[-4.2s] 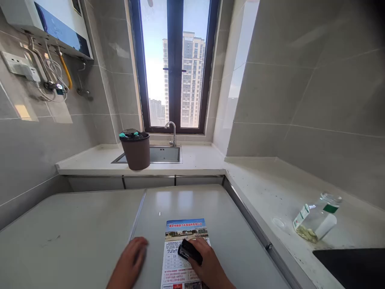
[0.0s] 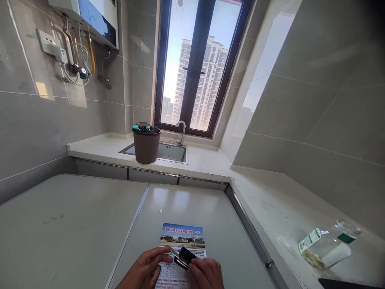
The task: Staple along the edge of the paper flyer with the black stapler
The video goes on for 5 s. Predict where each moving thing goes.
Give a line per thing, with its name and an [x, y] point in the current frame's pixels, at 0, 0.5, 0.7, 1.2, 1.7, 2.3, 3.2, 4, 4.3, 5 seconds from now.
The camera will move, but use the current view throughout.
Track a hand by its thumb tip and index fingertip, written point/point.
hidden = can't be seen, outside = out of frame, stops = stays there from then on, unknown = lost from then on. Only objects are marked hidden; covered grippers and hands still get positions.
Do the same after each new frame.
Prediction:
black stapler: [185, 258] [193, 263] [180, 256] [191, 263] stops
shiny strip of staples: [161, 210] [161, 210] [161, 210] [161, 210] [161, 210] [161, 210] hidden [171, 245] hidden hidden
right hand: [190, 268]/[188, 265] [163, 274]/[163, 276] [185, 258]/[180, 257] [213, 210]/[212, 212] [215, 212]/[214, 213] [214, 240]/[215, 242] [215, 239]/[215, 242] [191, 276]/[190, 253] [194, 268]/[189, 254] [194, 269]/[190, 255]

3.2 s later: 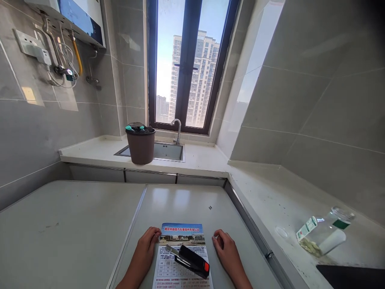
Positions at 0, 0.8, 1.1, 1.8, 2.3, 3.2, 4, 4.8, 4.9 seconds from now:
black stapler: [192, 262] [192, 262] [192, 261] [192, 261] [197, 262] [223, 240] [219, 259] [213, 264] [212, 267]
printed paper flyer: [183, 259] [183, 259] [183, 259] [183, 259] [183, 259] [183, 259] [181, 276] [180, 275] [180, 273]
left hand: [161, 234]/[163, 238] [168, 245]/[171, 245] [172, 250]/[177, 251] [174, 249]/[176, 251] [172, 254]/[171, 255] [166, 241]/[166, 234] [159, 243]/[169, 234] [159, 233]/[165, 229] [160, 234]/[165, 229]
right hand: [215, 237]/[215, 239] [192, 275]/[190, 252] [195, 267]/[189, 254] [195, 268]/[190, 254] [198, 267]/[194, 257] [224, 240]/[226, 233] [224, 261]/[218, 247] [221, 267]/[213, 253] [218, 270]/[210, 256]

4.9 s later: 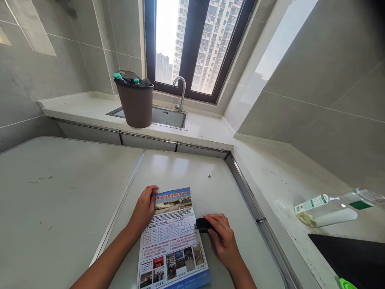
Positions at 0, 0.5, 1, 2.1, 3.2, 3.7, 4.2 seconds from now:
black stapler: [205, 225] [196, 224] [196, 224] [193, 224] [194, 223] [207, 211] [167, 212]
printed paper flyer: [173, 237] [169, 239] [162, 235] [162, 235] [162, 235] [162, 235] [166, 229]
left hand: [155, 195]/[160, 191] [172, 237]/[181, 228] [173, 238]/[188, 236] [173, 238]/[187, 236] [169, 237]/[181, 236] [171, 232]/[179, 231] [145, 205]/[147, 212]
right hand: [211, 228]/[204, 217] [201, 230]/[193, 219] [203, 229]/[192, 220] [202, 229]/[189, 219] [200, 230]/[189, 216] [212, 218]/[211, 207] [176, 217]/[173, 204]

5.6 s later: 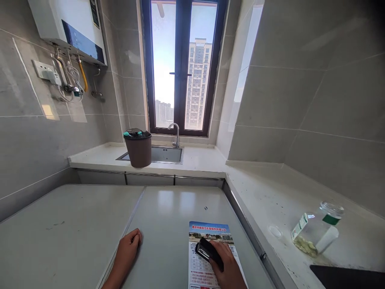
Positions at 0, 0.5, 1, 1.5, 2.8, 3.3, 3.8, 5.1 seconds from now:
black stapler: [209, 252] [190, 256] [186, 255] [187, 254] [168, 243] stops
printed paper flyer: [214, 258] [209, 252] [209, 252] [209, 252] [209, 252] [205, 245] [194, 242] [182, 263]
short dark piece of staples: [206, 209] [206, 209] [206, 209] [206, 209] [206, 209] [202, 207] hidden [155, 210]
left hand: [140, 236]/[138, 243] [140, 236]/[137, 244] [139, 236]/[137, 244] [139, 236]/[137, 244] [139, 235]/[137, 243] [140, 235]/[138, 243] [139, 235]/[137, 243] [114, 247]/[119, 236]
right hand: [212, 257]/[209, 242] [209, 257]/[208, 244] [210, 257]/[209, 244] [210, 257]/[209, 244] [206, 222]/[206, 216] [201, 223]/[203, 211] [190, 219]/[191, 208] [208, 224]/[208, 232]

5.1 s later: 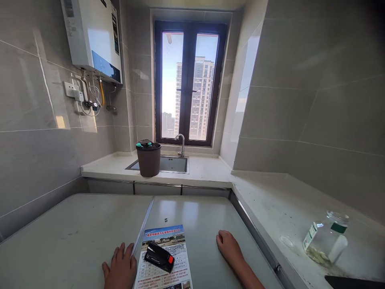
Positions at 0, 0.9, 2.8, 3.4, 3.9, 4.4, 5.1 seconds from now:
black stapler: [159, 257] [159, 257] [195, 254] [195, 253] [195, 252] [195, 252] [196, 256]
left hand: [128, 257]/[132, 246] [129, 258]/[132, 246] [117, 263]/[116, 249] [117, 264]/[115, 249] [117, 262]/[116, 248] [148, 256]/[153, 257] [178, 276]/[182, 262]
right hand: [220, 235]/[220, 243] [233, 246]/[232, 253] [200, 268]/[202, 250] [200, 267]/[201, 249] unknown

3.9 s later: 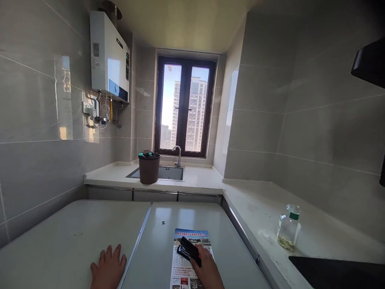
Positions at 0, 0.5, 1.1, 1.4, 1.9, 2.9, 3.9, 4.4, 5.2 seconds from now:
black stapler: [190, 252] [190, 251] [190, 254] [189, 255] [188, 258] [181, 256] [190, 253] [194, 254] [193, 259]
left hand: [120, 259]/[118, 247] [148, 251]/[152, 254] [174, 270]/[178, 258] [174, 268]/[178, 256] [174, 268]/[178, 258] [169, 246]/[174, 245] [172, 245]/[177, 245] unknown

